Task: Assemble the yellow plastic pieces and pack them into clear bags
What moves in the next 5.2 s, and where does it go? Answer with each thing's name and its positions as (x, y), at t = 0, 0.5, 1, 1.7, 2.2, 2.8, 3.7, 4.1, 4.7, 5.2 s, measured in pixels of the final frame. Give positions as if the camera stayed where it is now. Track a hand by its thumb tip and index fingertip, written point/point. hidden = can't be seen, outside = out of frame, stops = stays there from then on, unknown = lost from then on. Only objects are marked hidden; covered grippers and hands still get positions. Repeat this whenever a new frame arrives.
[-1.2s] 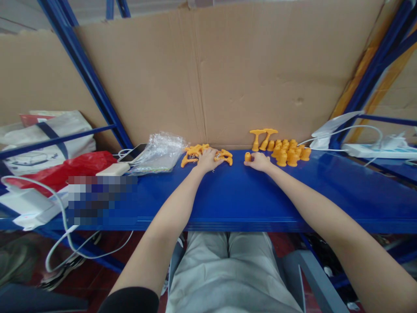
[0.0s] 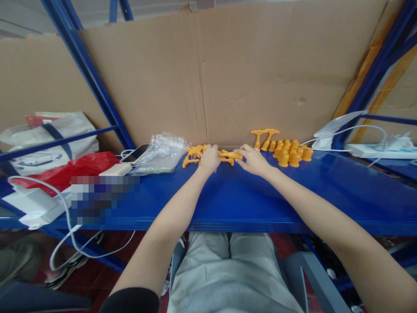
left hand: (215, 154)/(217, 152) (227, 157)/(224, 154) (229, 156)/(223, 155) (227, 156)/(220, 154) stops
right hand: (237, 158)/(232, 152) (241, 156)/(235, 149) (242, 157)/(236, 148) (240, 153)/(241, 152) (240, 156)/(242, 147) (245, 139)/(244, 156) (243, 144)/(242, 153) (243, 144)/(246, 155) (242, 153)/(241, 149) (243, 150)/(239, 151)

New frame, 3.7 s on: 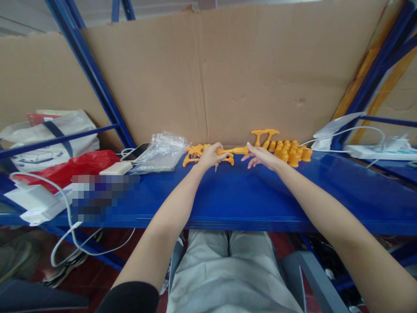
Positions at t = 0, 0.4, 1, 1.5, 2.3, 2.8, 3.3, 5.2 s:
yellow plastic corkscrew sleeve: (242, 150) (242, 151) (239, 151) (240, 151) (240, 157) (248, 148) (249, 147) (245, 146)
yellow corkscrew T-handle: (221, 151) (222, 152) (221, 152) (221, 152) (226, 156) (243, 133) (247, 134) (247, 133)
left hand: (226, 154)/(221, 152) (227, 154)/(222, 152) (225, 154)/(221, 152) (225, 154)/(221, 152) (230, 159)/(228, 155) (225, 152)/(226, 138) (222, 153)/(224, 145) (222, 153)/(224, 155)
right hand: (243, 143)/(242, 153) (243, 143)/(246, 155) (242, 153)/(241, 149) (243, 149)/(239, 151) (234, 159)/(232, 156) (245, 142)/(244, 142) (247, 141)/(248, 141) (271, 141)/(270, 141)

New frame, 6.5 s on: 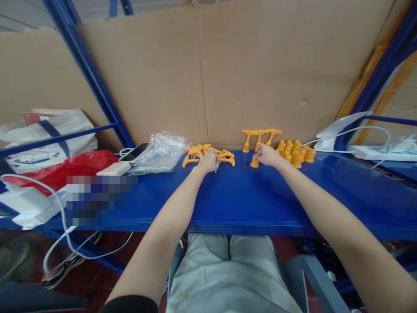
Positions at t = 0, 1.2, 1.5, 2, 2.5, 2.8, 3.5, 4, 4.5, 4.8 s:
yellow plastic corkscrew sleeve: (255, 161) (250, 158) (249, 158) (248, 157) (246, 157) (244, 157) (245, 156) stops
yellow corkscrew T-handle: hidden (211, 153) (210, 146) (221, 154) (223, 155) stops
left hand: (216, 161)/(218, 162) (212, 155)/(214, 155) (211, 144)/(214, 142) (221, 154)/(226, 152) (222, 155)/(227, 154) (228, 157)/(230, 156) stops
right hand: (255, 157)/(254, 153) (248, 163)/(250, 161) (248, 163)/(248, 160) (248, 161)/(247, 156) (246, 160)/(244, 155) (243, 160)/(239, 155) (241, 159)/(236, 155) (242, 157)/(235, 152) (241, 160)/(241, 151) (242, 148)/(244, 153)

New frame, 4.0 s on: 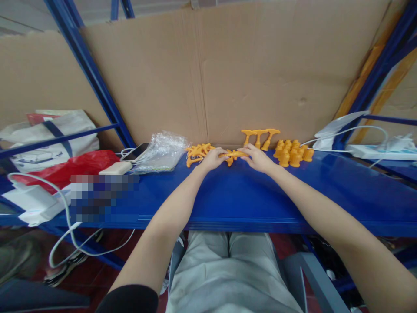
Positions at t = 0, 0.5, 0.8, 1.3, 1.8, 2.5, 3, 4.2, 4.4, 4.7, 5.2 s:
yellow corkscrew T-handle: (225, 155) (225, 154) (225, 154) (224, 154) (224, 154) (224, 154) (225, 154) (227, 155) (230, 156) (233, 156) (245, 131)
left hand: (227, 157)/(229, 156) (225, 154)/(229, 154) (226, 154)/(229, 153) (225, 154)/(227, 153) (225, 155)/(227, 155) (226, 154)/(227, 154) (230, 154)/(228, 154) (230, 155)/(229, 156) (233, 158)/(232, 158) (236, 158)/(240, 151) (222, 159)/(224, 155)
right hand: (241, 156)/(234, 151) (240, 159)/(241, 151) (242, 147)/(244, 153) (242, 152)/(242, 150) (242, 153)/(241, 149) (241, 153)/(242, 149) (241, 147)/(247, 155) (239, 153)/(239, 153) (236, 159)/(235, 157) (242, 159)/(242, 158) (244, 140)/(245, 142)

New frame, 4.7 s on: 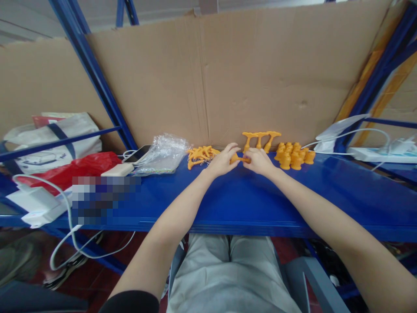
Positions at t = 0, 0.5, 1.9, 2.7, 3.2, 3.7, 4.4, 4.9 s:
yellow plastic corkscrew sleeve: (247, 160) (246, 150) (237, 148) (238, 148) (238, 148) (242, 152) stops
yellow corkscrew T-handle: (234, 158) (247, 133) (238, 136) (244, 136) (246, 136) (258, 149) hidden hidden
left hand: (237, 160)/(241, 153) (224, 161)/(226, 158) (218, 162)/(221, 160) (218, 162)/(220, 159) (218, 161)/(221, 159) (217, 160)/(219, 160) (216, 156)/(220, 155) (219, 151)/(222, 152)
right hand: (243, 161)/(243, 160) (245, 143)/(246, 144) (237, 142)/(239, 143) (239, 142)/(244, 142) (240, 143)/(245, 142) (259, 151)/(260, 153) (261, 154)/(260, 157) (279, 155)/(277, 155)

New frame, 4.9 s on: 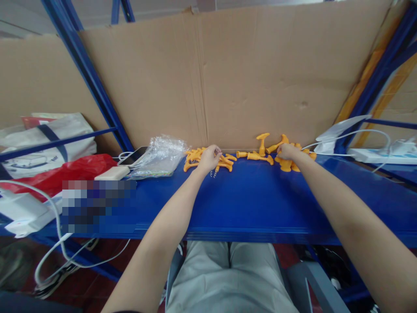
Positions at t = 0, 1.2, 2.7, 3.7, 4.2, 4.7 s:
yellow plastic corkscrew sleeve: (279, 157) (256, 165) (246, 157) stops
yellow corkscrew T-handle: (216, 154) (229, 166) (227, 165) (225, 158) stops
left hand: (218, 153)/(221, 153) (235, 169)/(229, 170) (227, 167)/(226, 168) (231, 159)/(223, 153) (228, 161)/(226, 159) (228, 160)/(227, 158)
right hand: (279, 156)/(277, 156) (254, 169)/(256, 169) (250, 158)/(242, 153) (244, 161)/(236, 156) stops

